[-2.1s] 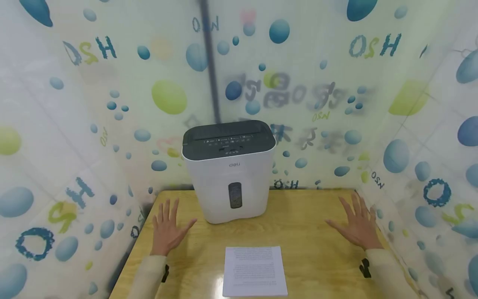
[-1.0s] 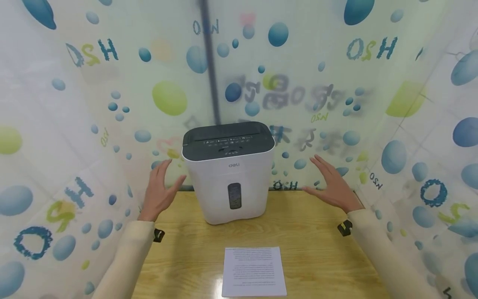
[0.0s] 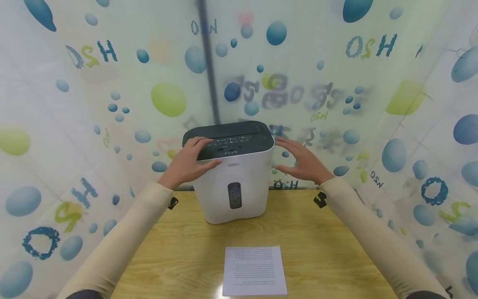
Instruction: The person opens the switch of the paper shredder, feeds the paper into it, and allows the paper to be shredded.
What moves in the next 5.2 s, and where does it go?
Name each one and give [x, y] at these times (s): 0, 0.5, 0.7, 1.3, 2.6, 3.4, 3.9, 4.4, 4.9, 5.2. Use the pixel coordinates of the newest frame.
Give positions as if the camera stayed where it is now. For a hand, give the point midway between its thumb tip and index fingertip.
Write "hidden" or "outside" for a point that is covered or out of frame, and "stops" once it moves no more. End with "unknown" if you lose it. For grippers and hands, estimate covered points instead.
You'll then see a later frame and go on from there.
left hand: [212, 152] [226, 153] [227, 154] [228, 155] [228, 157] [228, 157] [227, 156] [232, 148] [228, 139] [215, 138]
right hand: [272, 155] [258, 154] [258, 154] [258, 153] [258, 153] [258, 153] [258, 153] [257, 153] [265, 152] [282, 148]

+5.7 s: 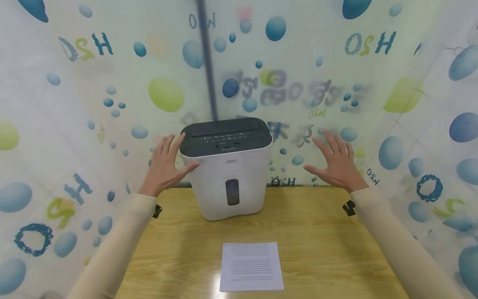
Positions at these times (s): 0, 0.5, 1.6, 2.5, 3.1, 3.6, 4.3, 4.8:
left hand: [187, 150] [180, 173] [201, 220] [226, 248] [237, 271] [239, 277] [239, 273] [239, 269]
right hand: [306, 153] [314, 173] [293, 216] [263, 249] [254, 271] [254, 273] stops

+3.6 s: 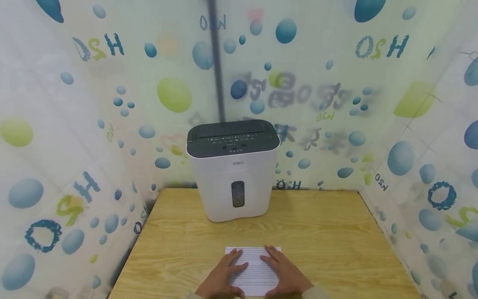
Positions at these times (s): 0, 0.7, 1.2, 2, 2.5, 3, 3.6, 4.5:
printed white paper sheet: [255, 271] [255, 269] [254, 264] [255, 256] [253, 250] [252, 238] [252, 221] [250, 191]
left hand: [243, 280] [244, 276] [243, 272] [231, 258] [228, 251] [225, 235] [224, 220] [222, 187]
right hand: [258, 276] [258, 277] [261, 278] [271, 255] [273, 244] [274, 227] [276, 209] [275, 180]

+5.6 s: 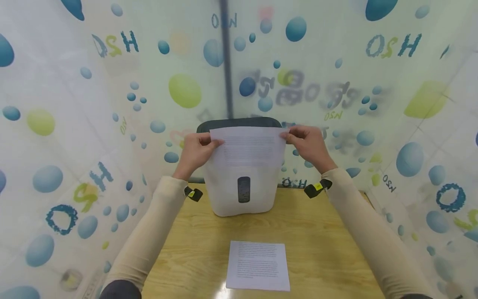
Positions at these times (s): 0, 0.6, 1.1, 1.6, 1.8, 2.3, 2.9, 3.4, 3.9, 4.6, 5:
printed white paper sheet: [249, 148] [240, 124] [239, 109] [239, 109] [239, 110] [241, 115] [240, 120] [241, 122] [241, 126] [240, 130] hidden
left hand: [219, 142] [211, 117] [209, 101] [212, 103] [212, 105] [214, 111] [211, 121] [211, 125] [215, 120] [216, 118] [211, 122]
right hand: [278, 136] [272, 113] [267, 96] [265, 95] [265, 97] [265, 103] [263, 112] [263, 116] [261, 118] [260, 118] [272, 124]

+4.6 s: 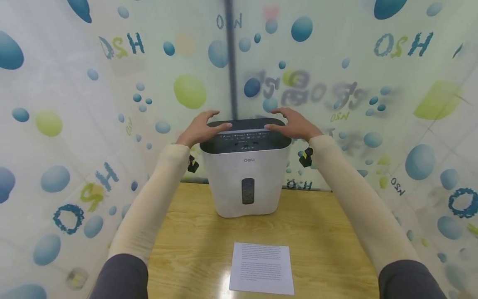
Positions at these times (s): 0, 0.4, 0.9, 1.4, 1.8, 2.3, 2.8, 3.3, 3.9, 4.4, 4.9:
left hand: [220, 119] [215, 123] [206, 143] [203, 168] [209, 193] [222, 215] [235, 233] [246, 255] [249, 268] stops
right hand: [265, 119] [277, 125] [293, 138] [300, 161] [296, 184] [292, 207] [283, 231] [272, 253] [271, 261] stops

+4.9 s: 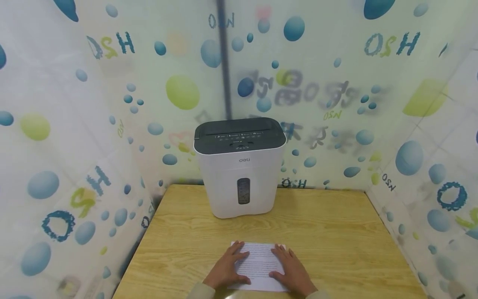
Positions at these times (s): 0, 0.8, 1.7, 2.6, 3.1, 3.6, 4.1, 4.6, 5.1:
printed white paper sheet: [261, 266] [262, 263] [260, 260] [261, 240] [259, 221] [259, 208] [257, 194] [254, 178] [250, 158]
left hand: [246, 267] [243, 261] [232, 244] [230, 227] [226, 212] [226, 198] [221, 184] [218, 168] [212, 149]
right hand: [267, 262] [274, 247] [278, 243] [281, 224] [279, 206] [279, 194] [278, 180] [276, 163] [274, 142]

